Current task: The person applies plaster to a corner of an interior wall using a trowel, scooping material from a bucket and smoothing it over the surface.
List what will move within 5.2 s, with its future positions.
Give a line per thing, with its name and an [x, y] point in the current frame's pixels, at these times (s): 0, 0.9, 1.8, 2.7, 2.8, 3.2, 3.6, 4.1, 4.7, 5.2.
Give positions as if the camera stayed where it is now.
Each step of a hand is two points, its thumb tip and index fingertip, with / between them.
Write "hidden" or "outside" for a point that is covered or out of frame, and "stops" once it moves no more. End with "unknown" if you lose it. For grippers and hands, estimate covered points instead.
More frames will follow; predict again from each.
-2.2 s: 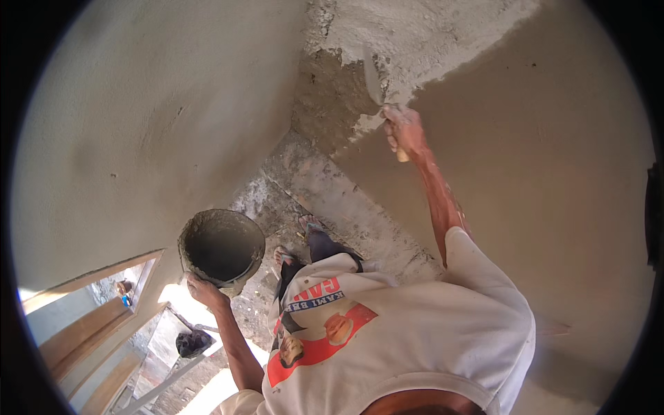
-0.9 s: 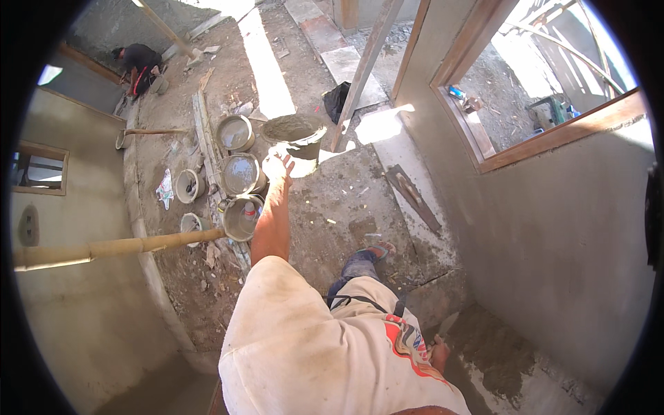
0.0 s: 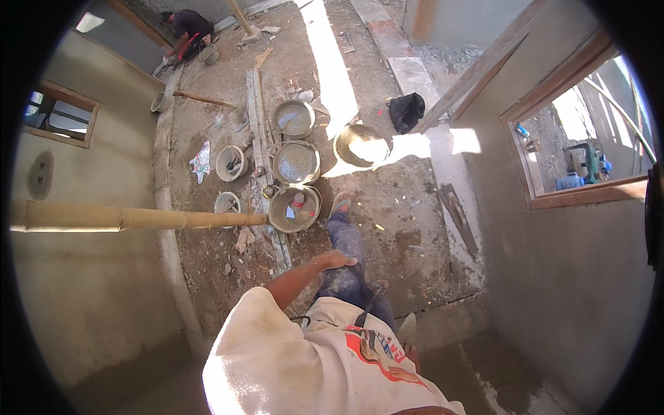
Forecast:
pointed trowel with wooden handle: [408, 332] [385, 242] [404, 261] [342, 354] [334, 360] [345, 350] [390, 327] [406, 303] [413, 299] [420, 306]
bucket of wet plaster with wire handle: [297, 163] [297, 172] [312, 156] [425, 287] [428, 305] [430, 309] [432, 308] [436, 302] stops
left hand: [358, 262]/[343, 260] [273, 161]/[259, 168] [308, 163]/[300, 167] [415, 281]/[413, 271] [418, 298]/[418, 288] [422, 306]/[422, 299] [444, 290]/[444, 291] [388, 258]/[395, 247] [377, 276]/[388, 262] [374, 273]/[382, 260]
right hand: [402, 347]/[406, 346] [376, 258]/[379, 260] [381, 283]/[385, 282] [327, 358]/[323, 360] [325, 361]/[319, 361] [339, 353]/[330, 352] [381, 333]/[377, 334] [402, 301]/[401, 303] [407, 300]/[405, 302] [413, 309]/[410, 310]

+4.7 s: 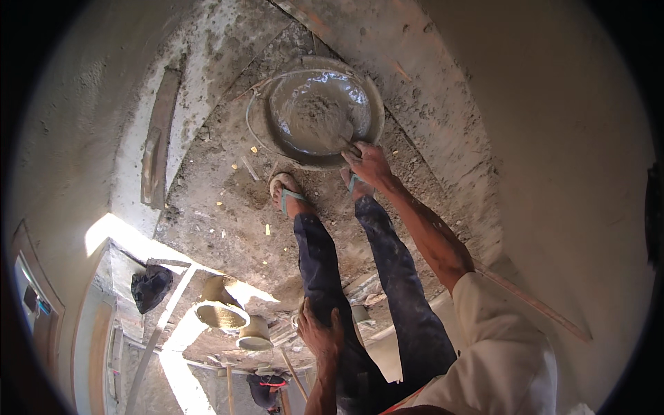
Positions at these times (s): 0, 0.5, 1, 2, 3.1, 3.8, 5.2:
pointed trowel with wooden handle: [337, 135] [345, 132] outside [398, 134] [209, 189] [401, 122] [195, 265]
left hand: [336, 311]/[306, 299] [334, 307]/[307, 297] [331, 300]/[302, 288] [357, 304]/[341, 310] [363, 312]/[343, 313] [355, 312]/[343, 314] [355, 303]/[339, 301]
right hand: [345, 153]/[350, 149] [359, 155]/[364, 153] outside [422, 166]/[426, 150] [272, 195]/[284, 166] [419, 147]/[424, 149] [325, 272]/[319, 211]

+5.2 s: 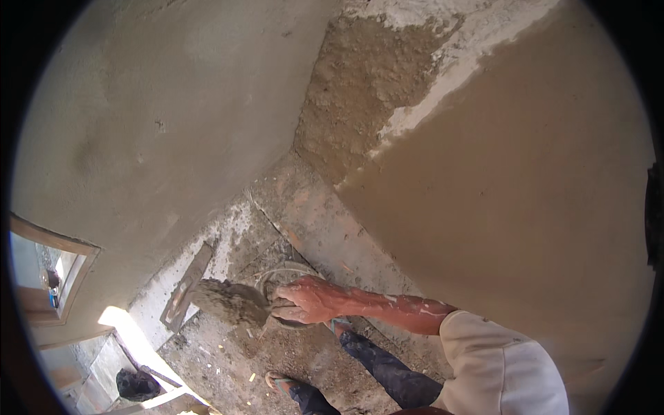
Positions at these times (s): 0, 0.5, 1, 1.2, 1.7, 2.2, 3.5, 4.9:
pointed trowel with wooden handle: [244, 305] [418, 112] [313, 280] [311, 285] [292, 303] [275, 312] [317, 276] [254, 322]
left hand: [320, 414]/outside [316, 412]/outside outside outside outside outside outside [315, 412]/outside
right hand: [281, 311]/[282, 300] [430, 140]/[429, 154] [329, 302]/[329, 295] [329, 306]/[327, 300] [301, 315]/[306, 309] [311, 310]/[316, 303] [321, 298]/[322, 290] [289, 327]/[295, 323]

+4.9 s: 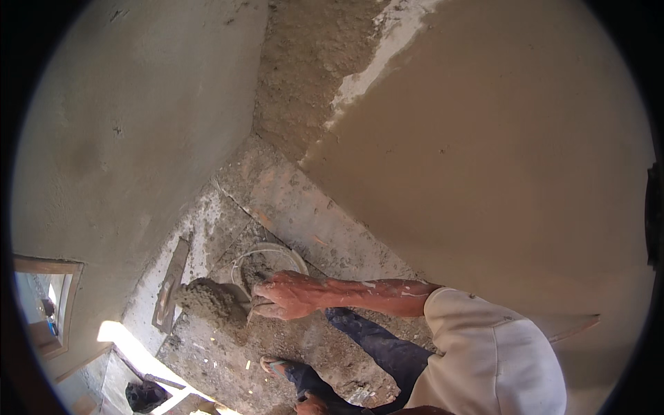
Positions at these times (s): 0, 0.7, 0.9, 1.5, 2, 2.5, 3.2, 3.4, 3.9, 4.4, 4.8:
pointed trowel with wooden handle: [228, 303] [386, 274] [353, 324] [253, 332] [254, 311] [221, 323] [210, 329] [207, 327] [206, 332] [205, 323] [241, 313]
left hand: [310, 390]/[307, 397] [304, 390]/[299, 399] [296, 391]/[291, 397] outside outside outside outside outside outside outside outside
right hand: [262, 304]/[268, 299] [397, 292]/[402, 289] [372, 339]/[375, 334] [274, 346]/[271, 340] [262, 311]/[249, 310] [240, 329]/[236, 327] [224, 333]/[224, 331] [222, 332]/[221, 328] [220, 338]/[217, 333] [222, 330]/[219, 325] [257, 323]/[254, 320]

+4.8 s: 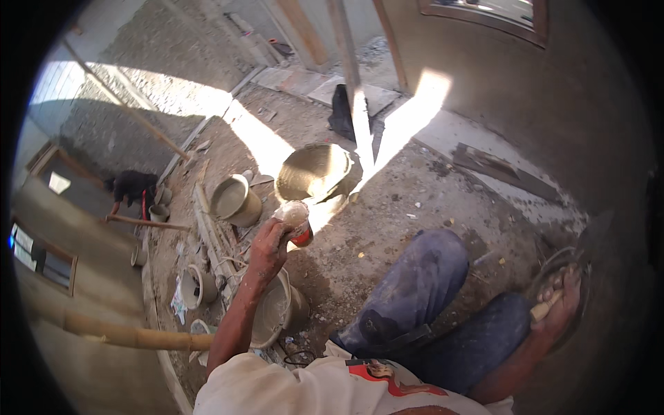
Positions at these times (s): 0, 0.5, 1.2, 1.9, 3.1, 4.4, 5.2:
pointed trowel with wooden handle: [591, 241] [578, 396] [570, 343] [554, 298] [553, 330] [544, 310] [549, 317]
bucket of wet plaster with wire handle: [557, 296] [557, 296] [557, 296] [557, 296] [549, 307] [551, 296] [550, 300]
cut plastic bottle with red label: [296, 223] [560, 283] [428, 211] hidden hidden hidden hidden
left hand: [286, 237]/[285, 231] [554, 271]/[559, 270] [436, 191]/[441, 182] [414, 218]/[420, 203] [532, 278]/[525, 276] stops
right hand: [568, 272]/[568, 267] [557, 397]/[556, 398] [547, 365]/[546, 365] [547, 326]/[549, 326] [549, 347]/[550, 349] [541, 333]/[544, 332] [548, 340]/[550, 337]

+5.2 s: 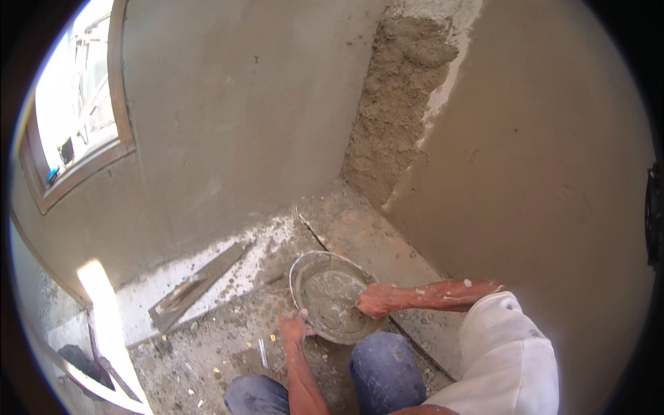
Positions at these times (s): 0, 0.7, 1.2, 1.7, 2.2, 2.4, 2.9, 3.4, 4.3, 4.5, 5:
pointed trowel with wooden handle: [353, 306] [369, 299] [340, 319] [369, 318] [355, 318] [347, 282] [358, 300] [352, 313] [335, 313] [338, 298] [363, 312]
right hand: [375, 310]/[373, 306] [387, 308]/[389, 303] [350, 323]/[356, 330] [384, 312]/[385, 321] [375, 320]/[376, 318] [383, 291]/[383, 288] [382, 299]/[377, 297] [377, 308]/[376, 306] [351, 316]/[354, 324] [355, 301]/[355, 312] [378, 309]/[380, 306]

